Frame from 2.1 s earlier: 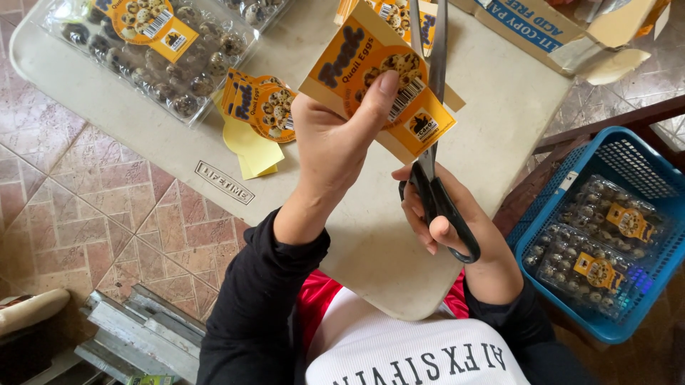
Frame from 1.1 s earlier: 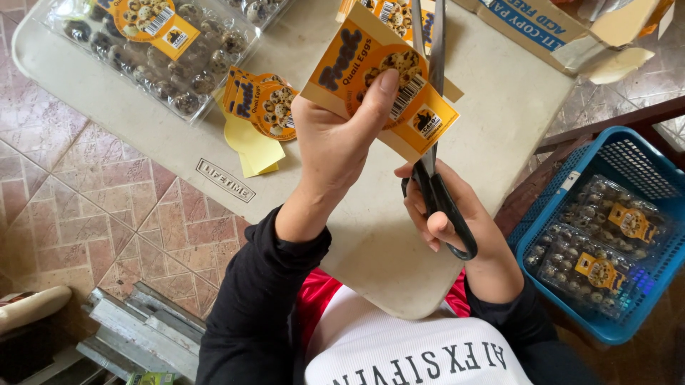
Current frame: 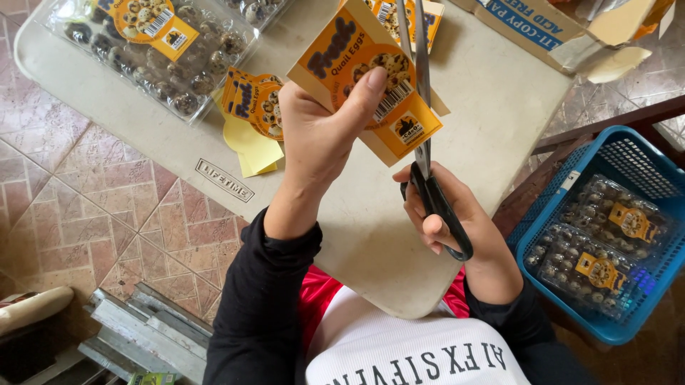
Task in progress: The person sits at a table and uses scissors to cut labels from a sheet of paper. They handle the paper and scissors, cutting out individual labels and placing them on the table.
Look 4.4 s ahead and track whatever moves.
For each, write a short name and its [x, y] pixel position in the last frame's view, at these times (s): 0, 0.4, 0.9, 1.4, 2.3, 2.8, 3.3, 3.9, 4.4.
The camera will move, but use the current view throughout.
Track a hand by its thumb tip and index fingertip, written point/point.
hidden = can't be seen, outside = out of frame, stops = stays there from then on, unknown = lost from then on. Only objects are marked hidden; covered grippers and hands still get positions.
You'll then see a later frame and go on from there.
black-handled scissors: [423, 156] [422, 158] [420, 157] [417, 158] [418, 159] [417, 158] [420, 158] [434, 151] [437, 148]
orange quail egg label: [369, 80] [363, 81] [359, 81] [356, 83] [361, 72] [353, 62] [369, 57] [395, 71] [403, 77]
left hand: [378, 75]/[378, 70] [374, 74]/[375, 72] [371, 73]/[373, 78] [368, 76]/[362, 92] [365, 80]/[369, 53] [361, 72]/[362, 56] [365, 71]/[358, 51] [390, 85]/[375, 43] [398, 94]/[387, 52]
right hand: [429, 225]/[396, 181] [429, 225]/[397, 185] [424, 225]/[397, 187] [419, 223]/[397, 186] [443, 225]/[385, 186] [439, 226]/[384, 185] [440, 225]/[387, 184] [442, 225]/[403, 171] [443, 219]/[404, 169]

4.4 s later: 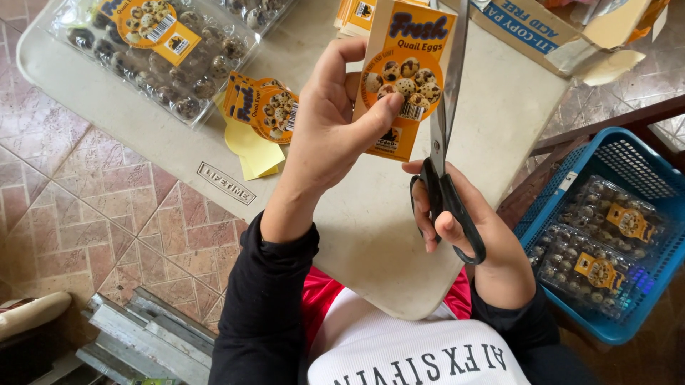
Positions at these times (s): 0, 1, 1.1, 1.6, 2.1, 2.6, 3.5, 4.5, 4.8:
left hand: [399, 95]/[387, 55] [399, 96]/[389, 56] [399, 97]/[389, 56] [399, 99]/[390, 57] [399, 99]/[390, 58] [399, 98]/[389, 60] [395, 100]/[385, 55] [398, 105]/[394, 68] [398, 105]/[394, 69]

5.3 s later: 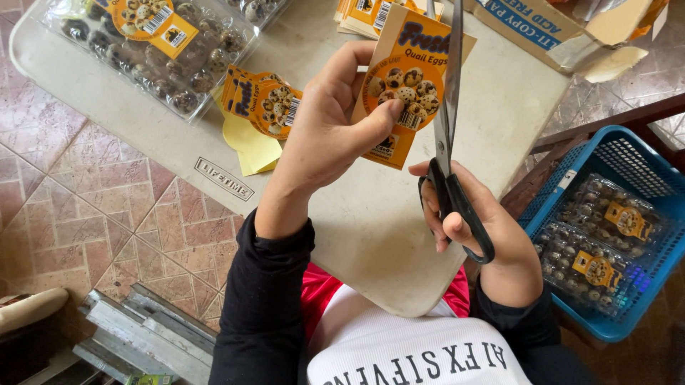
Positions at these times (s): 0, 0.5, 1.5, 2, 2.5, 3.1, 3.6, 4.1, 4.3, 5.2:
black-handled scissors: [443, 150] [443, 150] [444, 152] [444, 153] [444, 154] [445, 154] [449, 157] [450, 159] stops
orange quail egg label: [407, 88] [406, 90] [404, 92] [402, 93] [401, 93] [400, 94] [409, 105] [409, 109] [410, 109] [412, 128]
left hand: [402, 102]/[398, 66] [400, 102]/[398, 68] [399, 104]/[398, 68] [397, 106]/[398, 68] [396, 105]/[399, 67] [396, 106]/[399, 66] [404, 116]/[415, 82] [406, 121]/[419, 90] [404, 109]/[418, 89] [417, 107]/[429, 102]
right hand: [452, 223]/[411, 170] [451, 221]/[411, 173] [449, 223]/[414, 177] [451, 222]/[415, 179] [453, 224]/[416, 181] [452, 225]/[417, 182] [457, 226]/[419, 180] [456, 232]/[422, 181] [458, 231]/[421, 182] [463, 237]/[422, 195]

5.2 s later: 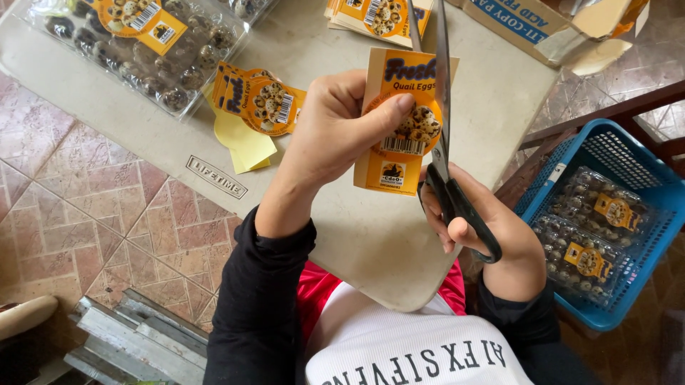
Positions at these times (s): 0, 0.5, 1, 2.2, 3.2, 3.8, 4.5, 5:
orange quail egg label: [405, 121] [411, 118] [414, 116] [418, 112] [417, 113] [417, 114] [417, 121] [420, 130]
left hand: [409, 100]/[421, 96] [415, 96]/[423, 102] [415, 96]/[421, 103] [415, 95]/[409, 116] [416, 95]/[420, 108] [417, 97]/[408, 119] [418, 104]/[419, 116] [430, 111]/[426, 121]
right hand: [457, 228]/[416, 189] [454, 222]/[406, 187] [453, 220]/[407, 183] [450, 216]/[411, 185] [445, 214]/[411, 184] [443, 213]/[410, 183] [444, 212]/[406, 177] [445, 218]/[424, 206]

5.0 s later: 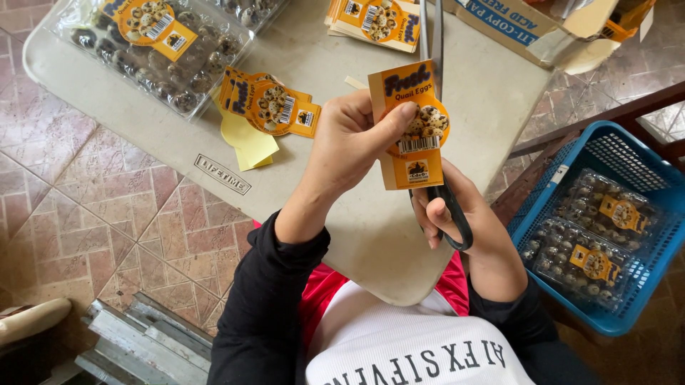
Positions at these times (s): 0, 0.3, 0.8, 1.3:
orange quail egg label: [410, 125] [408, 126] [393, 117] [330, 83]
left hand: [419, 106]/[416, 117] [417, 106]/[415, 117] [406, 88]/[402, 99] [312, 70]/[318, 69]
right hand: [430, 204]/[414, 196] [429, 203]/[412, 197] [444, 205]/[410, 193] [459, 218]/[394, 190]

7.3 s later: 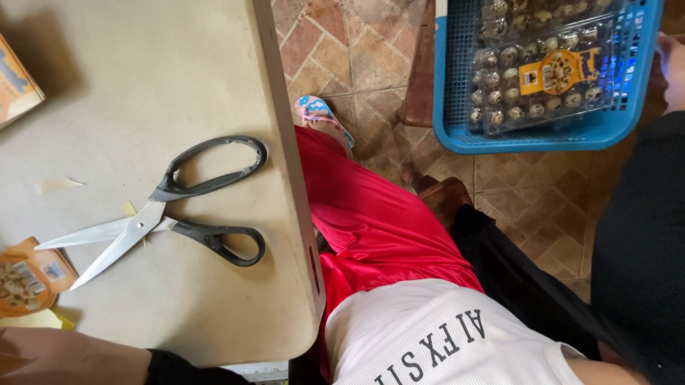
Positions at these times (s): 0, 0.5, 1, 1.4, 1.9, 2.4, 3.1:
black-handled scissors: [144, 222] [144, 222] [144, 222] [144, 222] [198, 211] [251, 193] [196, 362]
orange quail egg label: hidden hidden outside [58, 267] [14, 300] outside outside
right hand: [657, 33]/[657, 37] [674, 31]/[682, 31] unknown

